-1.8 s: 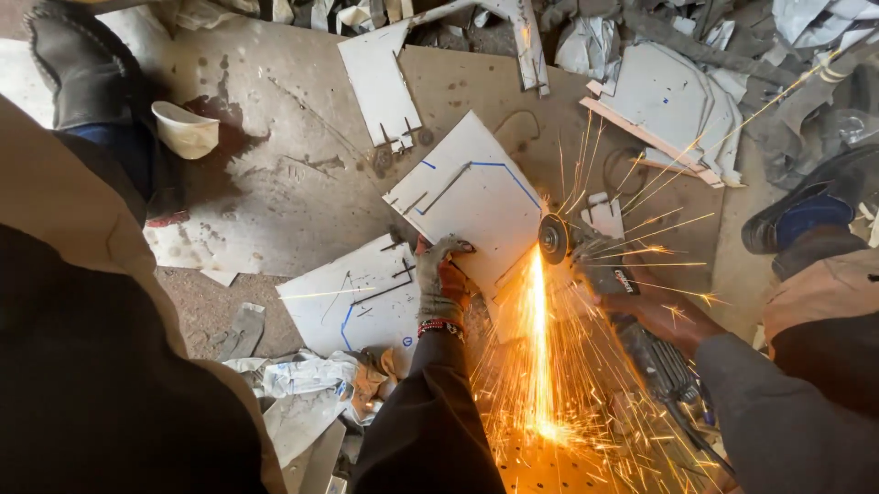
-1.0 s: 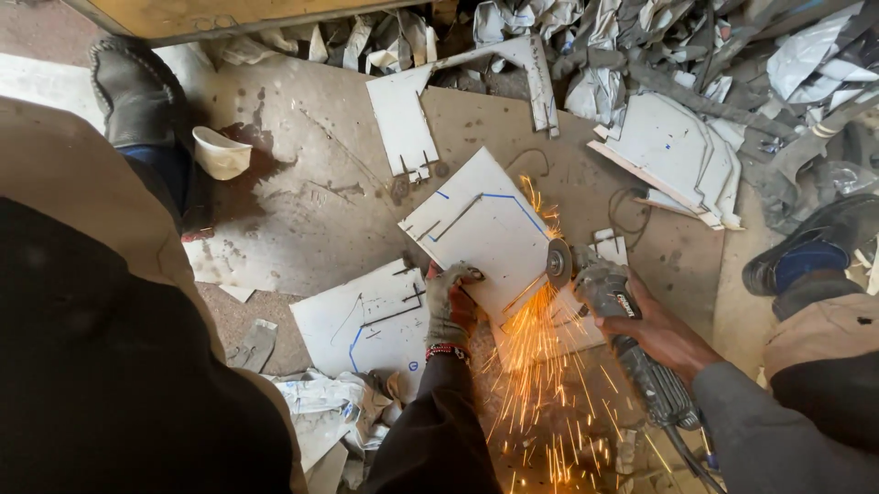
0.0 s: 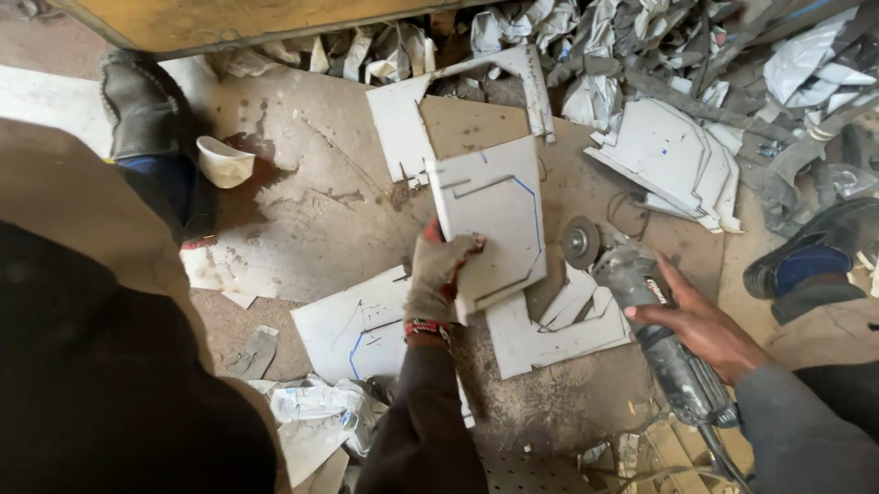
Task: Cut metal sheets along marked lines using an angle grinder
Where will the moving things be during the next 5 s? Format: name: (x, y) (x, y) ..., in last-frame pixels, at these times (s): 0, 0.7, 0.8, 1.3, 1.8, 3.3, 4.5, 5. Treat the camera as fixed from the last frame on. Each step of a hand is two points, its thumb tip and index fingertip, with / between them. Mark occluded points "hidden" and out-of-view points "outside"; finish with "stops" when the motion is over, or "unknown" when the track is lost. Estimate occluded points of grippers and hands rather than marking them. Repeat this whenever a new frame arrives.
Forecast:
angle grinder: (654, 320) (627, 346) (629, 345) (625, 346) (626, 344) (624, 333) (625, 310) (619, 338)
white metal sheet with blue marked outline: (488, 225) (498, 235) (501, 232) (502, 233) (504, 233) (508, 236) (505, 238) (502, 242)
left hand: (483, 241)/(469, 220) (478, 247)/(470, 228) (482, 247)/(474, 228) (492, 242)/(477, 225) (505, 255)/(478, 222) (489, 253)/(487, 227) (481, 257)/(484, 229) (495, 264)/(477, 235)
right hand: (634, 308)/(659, 252) (594, 345)/(617, 281) (593, 342)/(617, 279) (591, 343)/(614, 282) (594, 336)/(615, 279) (585, 324)/(620, 271) (592, 298)/(630, 251) (601, 334)/(617, 285)

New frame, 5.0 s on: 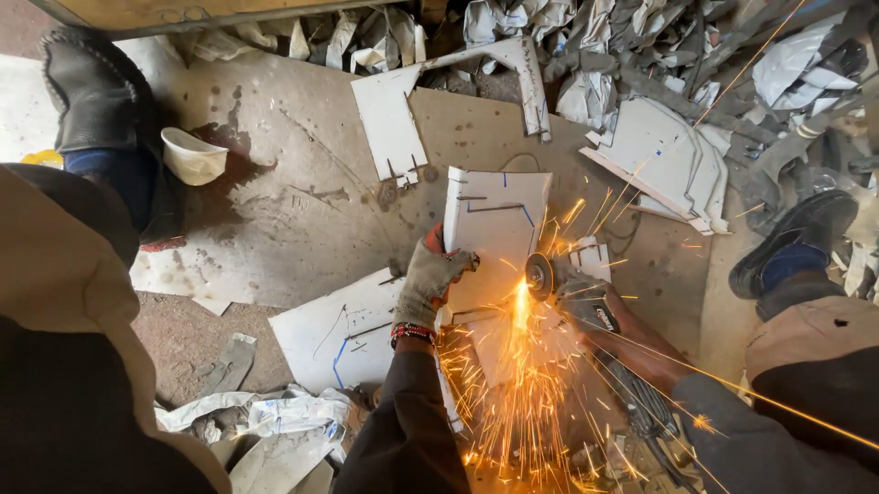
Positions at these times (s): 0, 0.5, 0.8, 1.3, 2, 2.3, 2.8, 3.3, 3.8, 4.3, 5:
left hand: (486, 267)/(467, 236) (477, 258)/(462, 235) (470, 252)/(460, 233) (465, 257)/(470, 234) (471, 259)/(462, 232) (469, 252)/(464, 237) (473, 253)/(467, 239) (467, 257)/(464, 234) (472, 258)/(466, 235) (472, 261)/(465, 241) (476, 251)/(470, 235)
right hand: (593, 340)/(608, 289) (581, 338)/(605, 285) (577, 339)/(596, 278) (575, 334)/(603, 287) (584, 325)/(597, 279) (583, 332)/(608, 279) (576, 329)/(605, 278) (590, 320)/(613, 276) (581, 318)/(610, 271) (572, 319)/(602, 275) (605, 318)/(636, 261)

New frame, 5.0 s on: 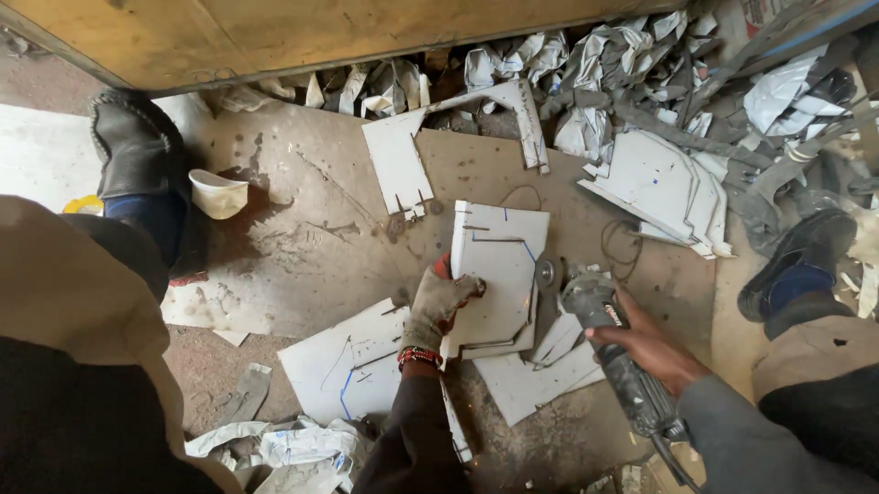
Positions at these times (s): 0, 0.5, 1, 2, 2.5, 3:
angle grinder: (619, 349) (638, 354) (620, 373) (616, 373) (610, 366) (609, 356)
left hand: (481, 276)/(474, 261) (477, 270)/(480, 242) (480, 282)/(485, 247) (476, 275)/(482, 245) (476, 272)/(483, 249) (474, 271)/(487, 258)
right hand: (606, 340)/(636, 283) (614, 352)/(636, 294) (590, 375)/(607, 311) (585, 369)/(601, 309) (586, 362)/(605, 305) (579, 340)/(607, 290)

